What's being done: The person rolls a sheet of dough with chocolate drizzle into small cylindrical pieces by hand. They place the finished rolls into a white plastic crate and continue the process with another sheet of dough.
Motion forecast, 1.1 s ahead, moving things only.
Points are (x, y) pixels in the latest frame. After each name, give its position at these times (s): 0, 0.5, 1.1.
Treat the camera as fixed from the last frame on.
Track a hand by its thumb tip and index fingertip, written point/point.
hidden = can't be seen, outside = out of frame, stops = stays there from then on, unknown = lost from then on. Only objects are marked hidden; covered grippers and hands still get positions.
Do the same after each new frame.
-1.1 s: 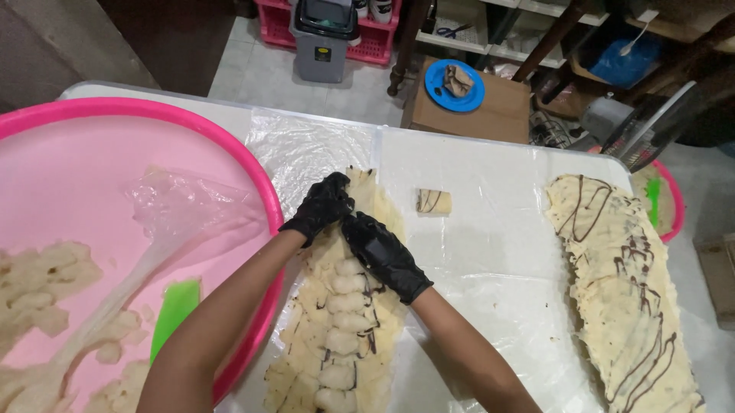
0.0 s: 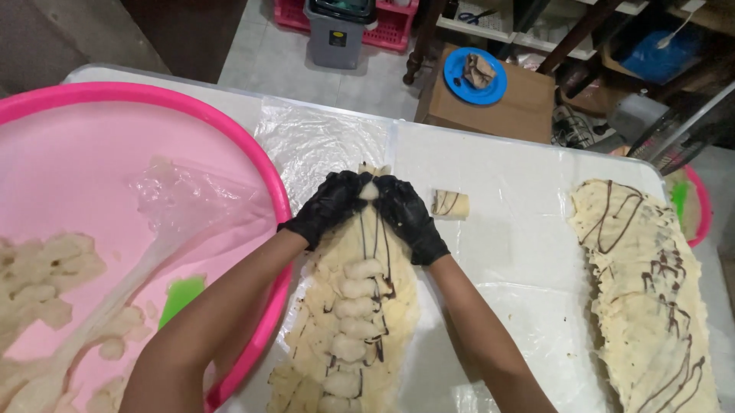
small dough roll with chocolate drizzle: (369, 189) (361, 176) (421, 170)
left hand: (371, 210)/(373, 175) (354, 143)/(357, 157) (347, 276)/(362, 242)
right hand: (390, 191)/(390, 177) (363, 179)/(364, 162) (382, 247)/(385, 213)

